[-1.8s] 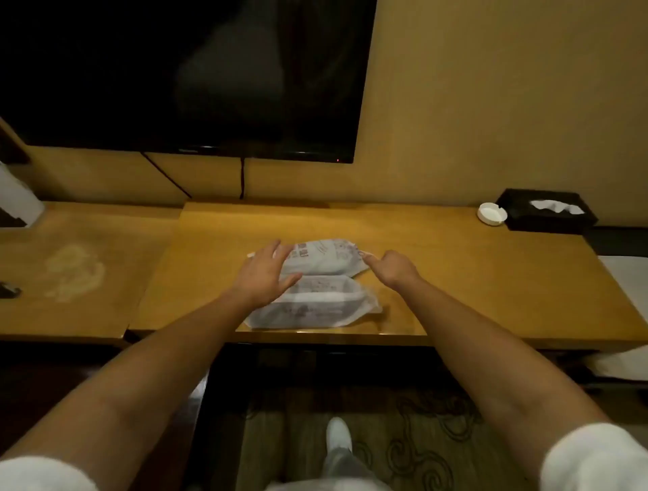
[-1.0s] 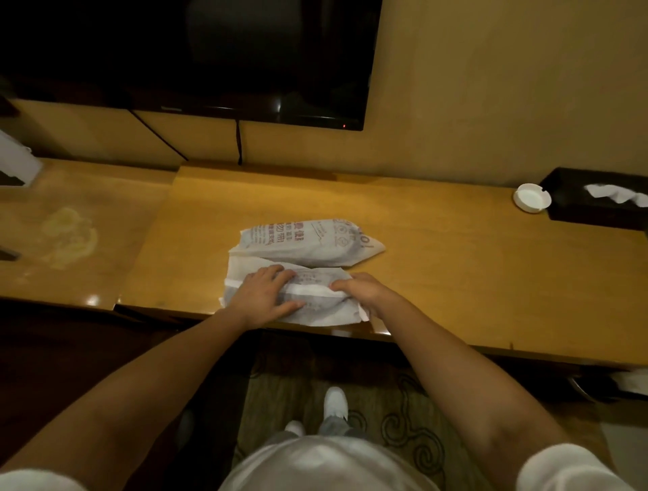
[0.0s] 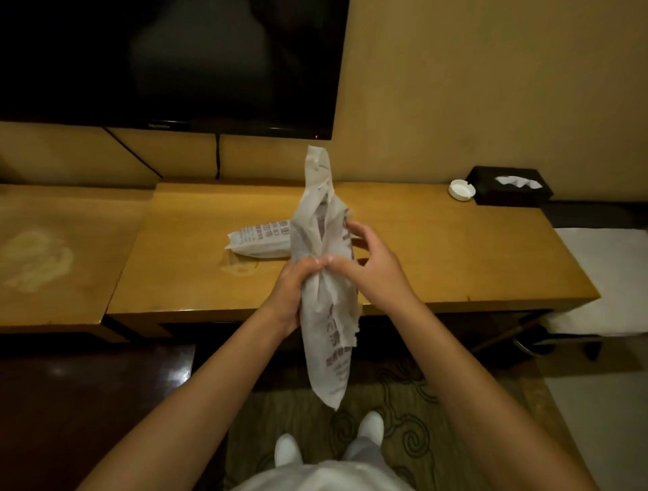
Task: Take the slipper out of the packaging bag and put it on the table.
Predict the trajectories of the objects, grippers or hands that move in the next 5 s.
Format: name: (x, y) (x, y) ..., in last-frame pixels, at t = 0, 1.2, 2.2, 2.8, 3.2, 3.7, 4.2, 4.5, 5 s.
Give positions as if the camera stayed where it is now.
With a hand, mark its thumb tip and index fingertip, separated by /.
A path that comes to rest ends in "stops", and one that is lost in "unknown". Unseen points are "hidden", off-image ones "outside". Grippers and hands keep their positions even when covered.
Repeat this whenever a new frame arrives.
white printed packaging bag: (325, 283) (334, 304) (337, 336) (332, 316) (331, 315) (325, 321) (323, 348) (325, 336) (316, 314)
pair of brown mesh slippers: hidden hidden hidden (338, 230) (340, 223) (335, 232) (361, 275) (368, 264) (388, 248)
left hand: (323, 260)/(333, 251) (324, 285)/(351, 271) (357, 319)/(362, 302) (338, 290)/(350, 273) (336, 279)/(349, 265) (329, 275)/(346, 273) (328, 304)/(350, 299) (336, 298)/(344, 292) (324, 299)/(327, 291)
right hand: (325, 251)/(344, 221) (408, 206)/(406, 197) (319, 251)/(322, 249) (329, 250)/(338, 218) (343, 258)/(345, 251) (338, 278)/(343, 275) (345, 259)/(348, 262) (359, 243)/(356, 246) (440, 211)/(430, 217)

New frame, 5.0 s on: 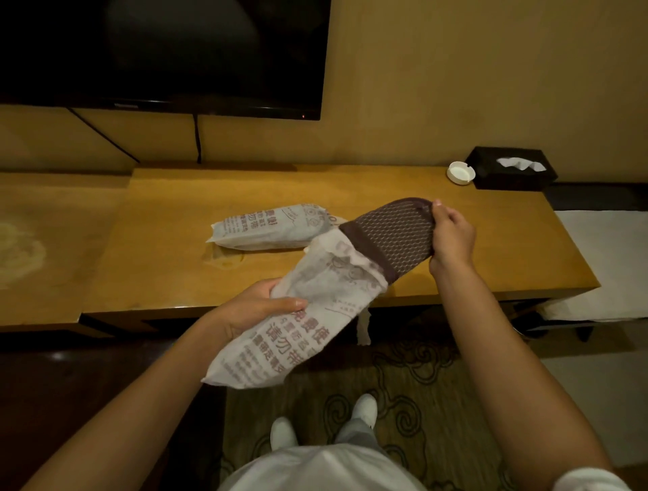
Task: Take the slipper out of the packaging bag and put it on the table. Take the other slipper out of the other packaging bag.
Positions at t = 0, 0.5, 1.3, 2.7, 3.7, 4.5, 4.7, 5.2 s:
white printed packaging bag: (301, 317) (265, 260) (142, 219) (154, 232) stops
white printed packaging bag: (273, 228) (273, 228) (273, 228) (313, 214) (302, 242) (305, 261) (322, 246) (292, 269)
pair of brown mesh slippers: (380, 243) (405, 249) (399, 260) (398, 271) stops
left hand: (307, 304)/(312, 292) (261, 246)/(264, 241) (129, 194)/(91, 206) (265, 276)/(273, 244) (286, 289)/(266, 266) (300, 312)/(297, 274) (312, 317)/(308, 276) (298, 254)/(300, 244)
right hand: (437, 203)/(426, 209) (462, 251)/(454, 256) (443, 265)/(455, 266) (355, 261)/(356, 248) (347, 271)/(349, 262) (301, 242)/(304, 248) (310, 255)/(313, 246) (307, 282)/(300, 264)

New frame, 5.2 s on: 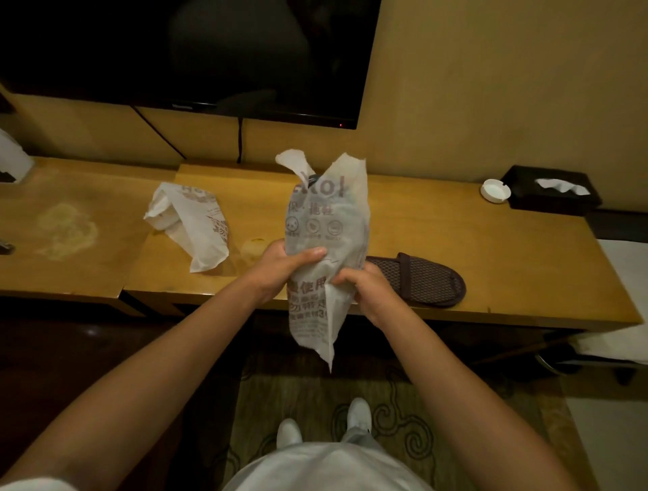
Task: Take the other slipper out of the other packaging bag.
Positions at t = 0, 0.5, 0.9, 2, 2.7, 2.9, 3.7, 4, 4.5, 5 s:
white printed packaging bag: (324, 248) (325, 263) (316, 272) (313, 312) (310, 282) (309, 277) (306, 269) (308, 265) (288, 230) (215, 166)
pair of gray slippers: hidden (343, 204) (337, 202) (373, 241) (359, 238) (349, 235) (353, 225) (363, 215) (365, 201) (374, 231)
left hand: (324, 252)/(326, 243) (327, 266)/(327, 255) (320, 250)/(322, 242) (344, 277)/(354, 258) (310, 272)/(320, 247) (299, 269)/(309, 238) (311, 273)/(313, 239) (286, 290)/(286, 276) (231, 248)/(230, 246) (172, 190)/(179, 194)
right hand: (330, 280)/(325, 263) (364, 210)/(368, 200) (339, 239)/(342, 241) (298, 266)/(297, 263) (346, 262)/(351, 223) (360, 243)/(353, 226) (351, 243)/(357, 222) (359, 234)/(367, 211) (390, 201)/(408, 185) (411, 233)/(426, 234)

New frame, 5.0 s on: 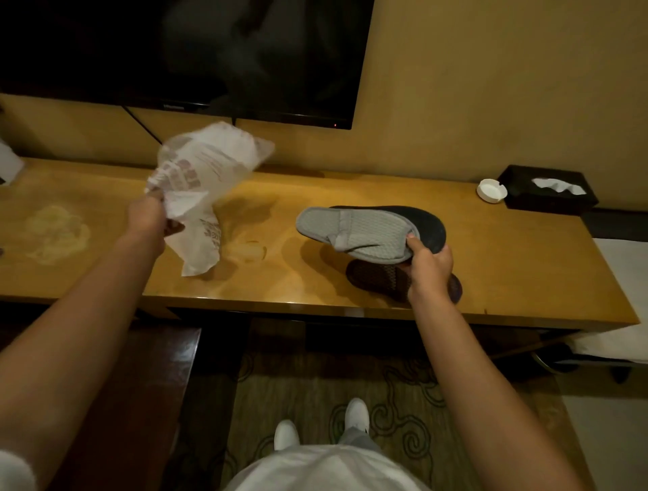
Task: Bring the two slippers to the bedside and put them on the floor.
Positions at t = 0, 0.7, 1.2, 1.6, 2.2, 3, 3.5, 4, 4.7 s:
white printed packaging bag: (208, 167) (244, 207) stops
pair of brown mesh slippers: (393, 280) (393, 280) (393, 280) (393, 280) (393, 280) (419, 275) (424, 274) (448, 281) outside
pair of gray slippers: (370, 233) (347, 246) (349, 250) (338, 260) (359, 276) (341, 275) (346, 280) (296, 309) outside
left hand: (163, 193)/(170, 196) (331, 261)/(312, 210) (368, 271)/(352, 214) (361, 271)/(343, 218) (366, 241)/(390, 262) (348, 272)/(354, 269) (348, 275)/(353, 275) (282, 309)/(300, 293) outside
right hand: (406, 235)/(422, 236) (377, 228)/(388, 225) (395, 218)/(383, 218) (400, 213)/(373, 229) (396, 221)/(381, 221) (429, 278)/(457, 273) (417, 287)/(417, 294) (417, 296)/(412, 281) (234, 475)/(208, 425)

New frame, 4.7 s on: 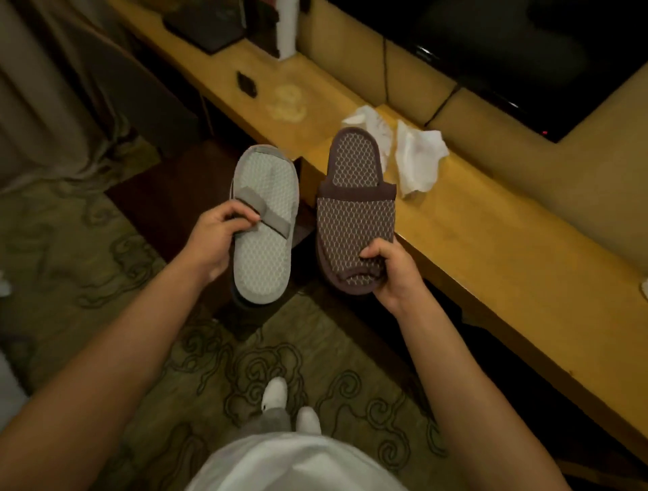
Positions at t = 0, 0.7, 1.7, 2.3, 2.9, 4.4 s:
pair of brown mesh slippers: (355, 211) (22, 347) outside hidden hidden hidden
pair of gray slippers: (263, 225) (14, 418) outside hidden hidden hidden
left hand: (252, 224)/(258, 221) outside/(6, 363) outside unknown
right hand: (361, 254)/(358, 225) (115, 372)/(77, 347) outside unknown

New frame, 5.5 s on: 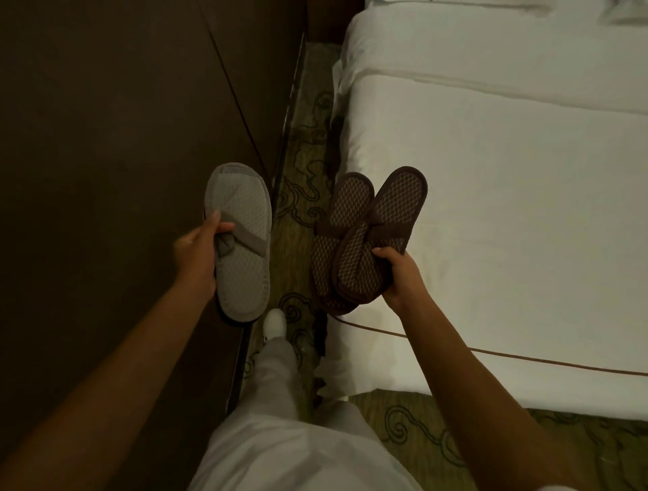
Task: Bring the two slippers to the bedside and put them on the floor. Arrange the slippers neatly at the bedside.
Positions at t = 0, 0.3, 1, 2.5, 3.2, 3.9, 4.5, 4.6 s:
pair of brown mesh slippers: (364, 241) (324, 222) (305, 232) hidden hidden hidden hidden hidden
pair of gray slippers: (240, 242) (235, 226) (260, 226) (290, 179) (423, 316) outside outside outside
left hand: (219, 213)/(230, 230) (220, 202)/(230, 215) (251, 215)/(258, 222) (274, 156)/(270, 172) (463, 270)/(467, 274) outside unknown
right hand: (372, 252)/(375, 241) (326, 234)/(332, 223) (303, 236)/(310, 234) (302, 164)/(299, 171) (472, 279)/(436, 275) outside unknown

